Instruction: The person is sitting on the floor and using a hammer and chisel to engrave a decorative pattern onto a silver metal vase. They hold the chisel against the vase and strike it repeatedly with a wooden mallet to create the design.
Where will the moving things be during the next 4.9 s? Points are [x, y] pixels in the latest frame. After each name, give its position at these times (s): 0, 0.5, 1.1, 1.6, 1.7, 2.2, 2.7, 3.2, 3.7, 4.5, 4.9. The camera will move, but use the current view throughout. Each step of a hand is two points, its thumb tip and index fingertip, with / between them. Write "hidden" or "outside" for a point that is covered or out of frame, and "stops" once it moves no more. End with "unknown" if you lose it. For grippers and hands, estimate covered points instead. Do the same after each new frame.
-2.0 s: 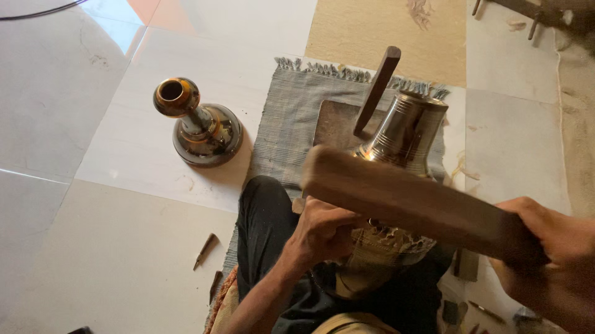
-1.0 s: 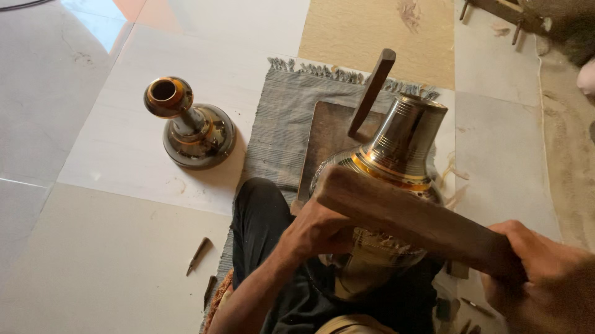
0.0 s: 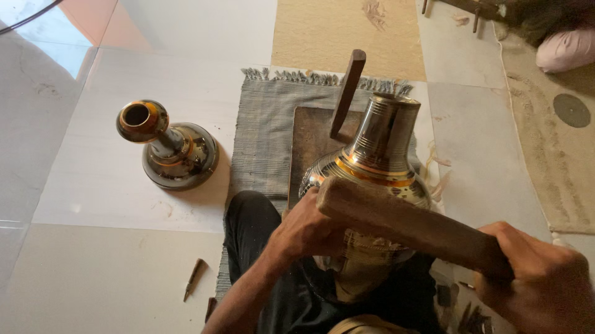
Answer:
wooden mallet: [418, 227] [440, 250] [440, 242] [453, 249] [456, 252] [527, 260] [488, 252] [568, 292] [491, 254] [549, 205] [586, 265]
engraving chisel: hidden hidden hidden hidden hidden [398, 234] [389, 232] [393, 233] [381, 230] [394, 224] [397, 231]
left hand: [343, 223]/[349, 225] [350, 233]/[369, 223] [343, 228]/[371, 222] [353, 232]/[380, 209] [365, 231]/[379, 207] [365, 239]/[402, 217] [361, 240]/[398, 218] [356, 243]/[394, 219] [355, 237]/[392, 217] [348, 233]/[393, 211] [358, 231]/[399, 216]
right hand: [480, 266]/[481, 234] [480, 277]/[485, 250] [474, 278]/[481, 246] [487, 277]/[491, 260] [500, 279]/[497, 257] [509, 269]/[511, 259] [511, 269]/[516, 263] [515, 270]/[522, 266] [518, 271]/[527, 270] [498, 276]/[515, 264] [532, 250]/[547, 247]

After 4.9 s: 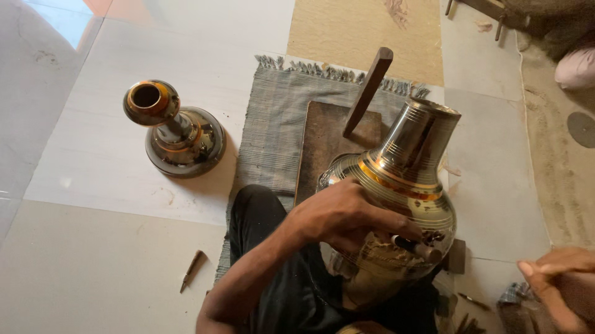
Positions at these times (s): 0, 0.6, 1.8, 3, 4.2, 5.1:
wooden mallet: [581, 292] [585, 304] [539, 318] hidden hidden [559, 315]
engraving chisel: [416, 248] [423, 254] [432, 260] [441, 266] [439, 261] [435, 248]
large silver vase with gold band: [394, 202] [398, 200] [401, 190] [399, 193] [398, 192] [397, 187]
left hand: [371, 242]/[422, 234] [371, 245]/[429, 237] [375, 233]/[439, 244] [388, 232]/[448, 249] [384, 231]/[449, 245] [380, 228]/[437, 227]
right hand: [530, 272]/[544, 271] [532, 274]/[543, 265] [531, 277]/[535, 270] [532, 295]/[531, 307] [538, 290]/[538, 289] [536, 290]/[538, 286]

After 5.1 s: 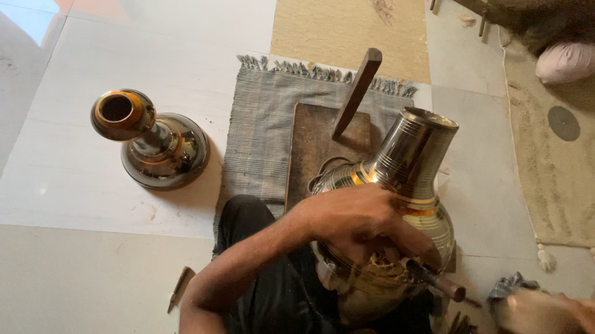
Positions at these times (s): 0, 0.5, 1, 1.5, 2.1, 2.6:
wooden mallet: [539, 314] [526, 307] [523, 315] [521, 323] outside [488, 316]
engraving chisel: [435, 280] [437, 282] [440, 288] [439, 290] [435, 297] [452, 267]
left hand: [374, 254]/[437, 259] [378, 254]/[437, 262] [384, 252]/[446, 268] [385, 257]/[449, 278] [380, 257]/[446, 287] [392, 248]/[453, 249]
right hand: [518, 291]/[519, 286] [509, 294]/[506, 291] [518, 295]/[518, 293] [519, 302]/[527, 304] [514, 316]/[527, 324] [459, 296]/[472, 288]

